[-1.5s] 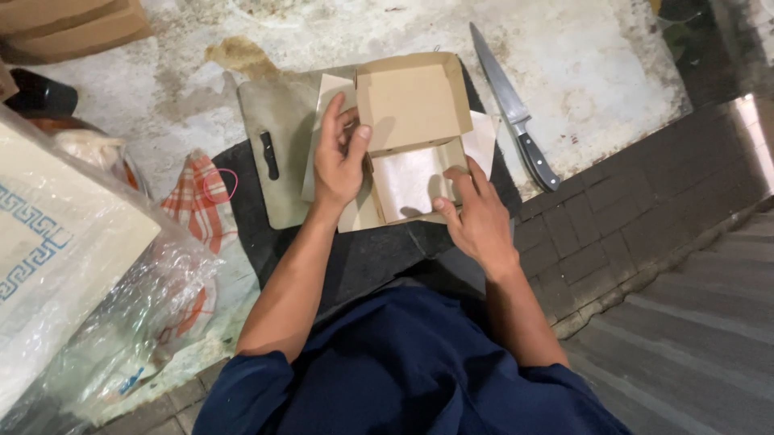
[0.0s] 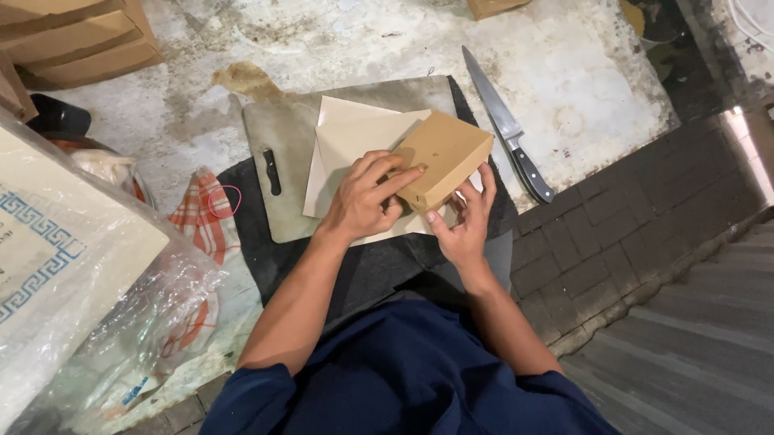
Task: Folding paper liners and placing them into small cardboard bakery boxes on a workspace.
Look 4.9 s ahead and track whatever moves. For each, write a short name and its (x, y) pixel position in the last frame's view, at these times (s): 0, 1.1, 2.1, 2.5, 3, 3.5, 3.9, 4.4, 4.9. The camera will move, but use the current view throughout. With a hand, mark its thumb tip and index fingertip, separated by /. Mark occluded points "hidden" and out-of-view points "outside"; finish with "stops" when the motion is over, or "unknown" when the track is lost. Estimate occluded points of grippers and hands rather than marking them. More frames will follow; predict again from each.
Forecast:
small brown cardboard box: (440, 160) (438, 156) (437, 155) (436, 161) (437, 169) (434, 166) (425, 167) (457, 68) hidden
left hand: (391, 194)/(421, 172) (412, 196)/(430, 178) (411, 198)/(423, 183) (432, 230)/(431, 189) (418, 221)/(436, 195) (426, 210)/(442, 193) (426, 207)/(404, 141) (406, 176)/(356, 124) (403, 177)/(396, 165)
right hand: (426, 210)/(451, 180) (434, 203)/(437, 197) (453, 206)/(468, 189) (442, 199)/(489, 169) (489, 184)/(489, 159) (494, 188)/(486, 168) (482, 193)/(477, 175) (514, 106)/(510, 107) outside

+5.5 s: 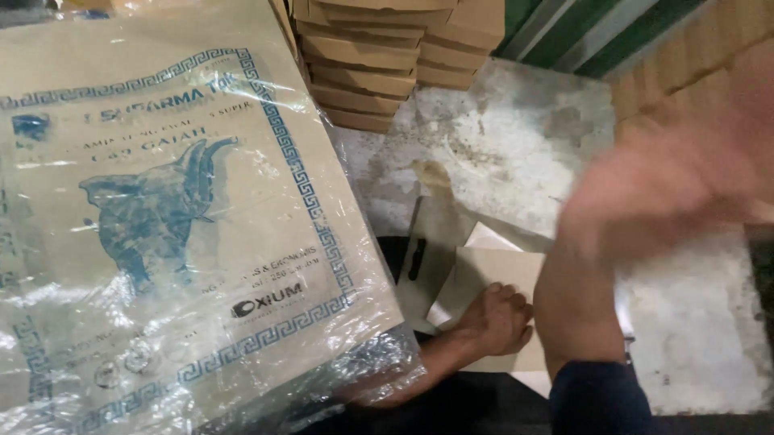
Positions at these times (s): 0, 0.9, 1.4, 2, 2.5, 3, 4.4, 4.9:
small brown cardboard box: hidden hidden hidden outside (659, 389) (627, 385) (676, 364) (681, 376)
left hand: (530, 329)/(524, 314) (529, 327)/(514, 320) (532, 327)/(512, 325) (551, 363)/(537, 266) (539, 373)/(547, 278) (518, 375)/(558, 286) (613, 366)/(610, 345) (593, 351)/(597, 351)
right hand: (680, 106)/(696, 50) (769, 333)/outside unknown

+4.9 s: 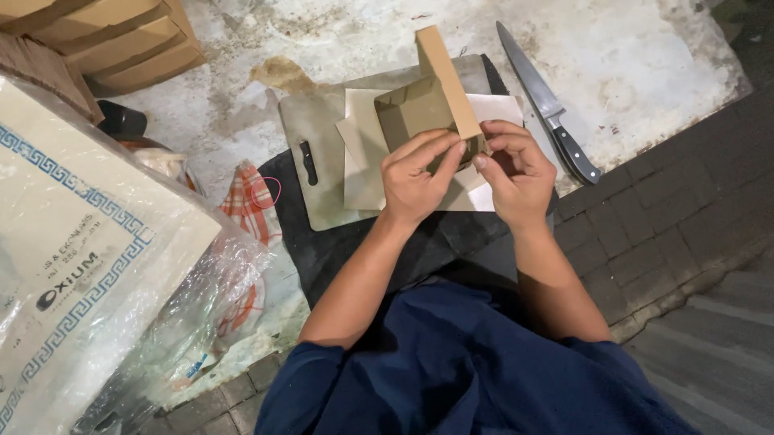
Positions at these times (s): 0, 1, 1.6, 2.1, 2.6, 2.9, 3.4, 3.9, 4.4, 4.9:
small brown cardboard box: (429, 106) (331, 94) (351, 75) (284, 89) stops
beige paper sheet: (377, 157) (414, 155) (424, 150) (442, 147) (449, 143) (440, 148) (455, 145) (439, 134) stops
left hand: (464, 142)/(464, 140) (346, 38)/(349, 45) (366, 174)/(364, 128) (357, 132)/(363, 91) (429, 194)/(440, 177) (407, 186)/(429, 182) (397, 151)/(396, 149) (383, 142)/(380, 145) (385, 137)/(378, 143) (388, 138)/(370, 128)
right hand: (474, 155)/(488, 149) (443, 206)/(451, 151) (470, 192)/(461, 190) (483, 195)/(480, 191) (538, 170)/(537, 161) (521, 184)/(525, 165) (501, 143)/(521, 122) (483, 126)/(498, 110) (481, 125)/(490, 114) (480, 125)/(489, 116)

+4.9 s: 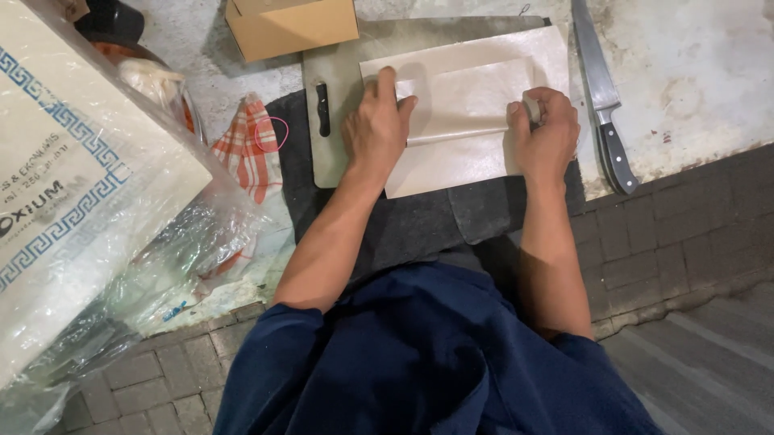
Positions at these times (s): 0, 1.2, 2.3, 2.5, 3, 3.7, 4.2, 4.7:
black-handled kitchen knife: (602, 99) (602, 99) (602, 99) (602, 99) (600, 100) (551, 250) (537, 256) (506, 212)
beige paper sheet: (466, 103) (454, 112) (464, 110) (471, 106) (472, 84) (473, 76) (489, 92) (490, 97)
stack of glossy beige paper: (469, 111) (469, 111) (469, 111) (469, 111) (473, 94) (473, 95) (485, 97) (476, 94)
left hand: (412, 100)/(394, 84) (432, 139)/(403, 82) (424, 143)/(404, 83) (410, 148)/(407, 85) (449, 176)/(417, 120) (466, 138)/(465, 137) (498, 156)/(492, 158) (535, 111)/(519, 48)
right hand: (517, 105)/(529, 97) (449, 136)/(480, 91) (498, 157)/(487, 143) (539, 147)/(527, 133) (594, 154)/(619, 126) (545, 287)/(545, 274) (532, 288)/(542, 275) (508, 262)/(509, 226)

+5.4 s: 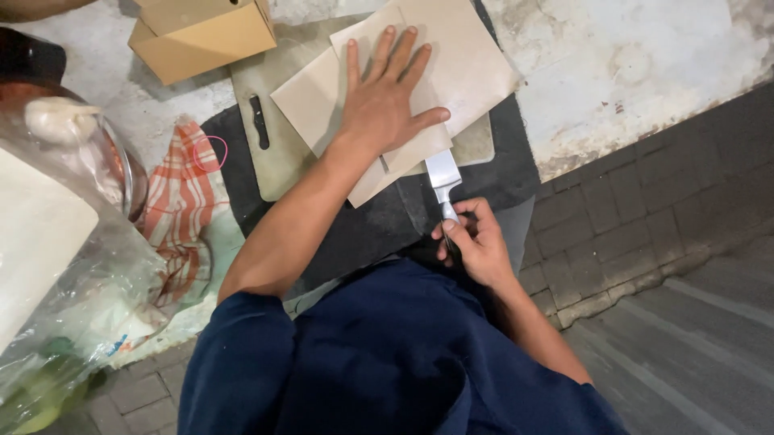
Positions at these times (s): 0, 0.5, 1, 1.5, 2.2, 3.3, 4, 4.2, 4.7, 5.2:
black-handled kitchen knife: (443, 175) (453, 173) (464, 177) (523, 176) (505, 216) (471, 175) (471, 153) (470, 156) (472, 156) (557, 147)
beige paper sheet: (393, 91) (394, 83) (390, 79) (399, 85) (403, 93) (423, 138) (426, 121) (425, 124) (419, 126) (416, 128)
left hand: (449, 111)/(426, 45) (453, 118)/(432, 44) (453, 121)/(431, 43) (442, 169)/(440, 67) (414, 158)/(404, 159) (455, 100)/(448, 46) (455, 102)/(448, 48) (455, 103)/(448, 50) (455, 104)/(448, 51) (448, 101)/(428, 38)
right hand: (447, 222)/(457, 216) (462, 218)/(474, 210) (474, 214)/(492, 211) (518, 224)/(531, 213) (507, 271)/(518, 242) (469, 221)/(481, 211) (469, 202)/(481, 205) (469, 203)/(481, 204) (473, 205)/(485, 206) (532, 210)/(562, 196)

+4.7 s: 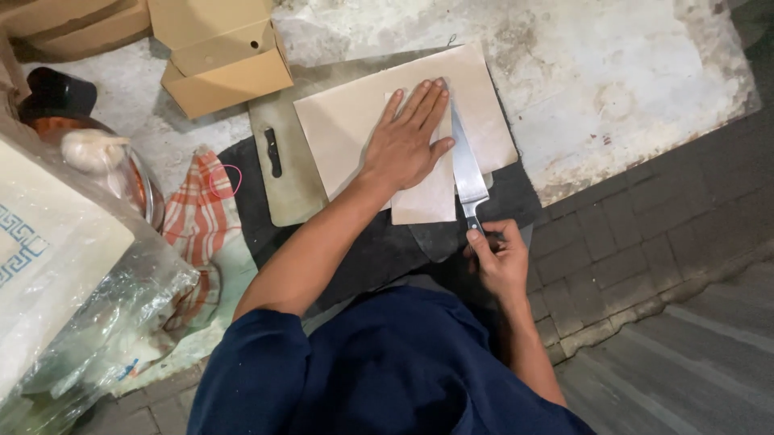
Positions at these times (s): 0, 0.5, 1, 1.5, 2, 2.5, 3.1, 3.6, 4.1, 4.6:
small brown cardboard box: (224, 53) (224, 53) (224, 53) (224, 53) (224, 53) (224, 53) (224, 53) (215, 73) (279, 92) (378, 134)
black-handled kitchen knife: (470, 186) (549, 178) (552, 124) (533, 148) stops
beige paper sheet: (422, 160) (420, 161) (394, 216) stops
beige paper liner strip: hidden hidden (408, 112) (418, 183) (403, 196) (364, 154) (336, 169) (404, 160) (544, 142) (409, 160)
left hand: (453, 139)/(446, 93) (446, 136)/(428, 81) (373, 66)/(378, 65) (391, 151)/(397, 151) (385, 177)/(399, 178) (265, 127)/(272, 123) (305, 140)/(309, 136) (253, 111)/(216, 74) (329, 150)/(334, 135) (371, 233)/(358, 228)
right hand: (472, 231)/(483, 233) (528, 237)/(556, 223) (557, 175)/(571, 158) (445, 155)/(455, 122) (407, 171)/(405, 174) (508, 162)/(512, 163) (477, 159)/(482, 100) (470, 163)/(488, 164) (592, 178)/(606, 182) (478, 169)/(486, 165)

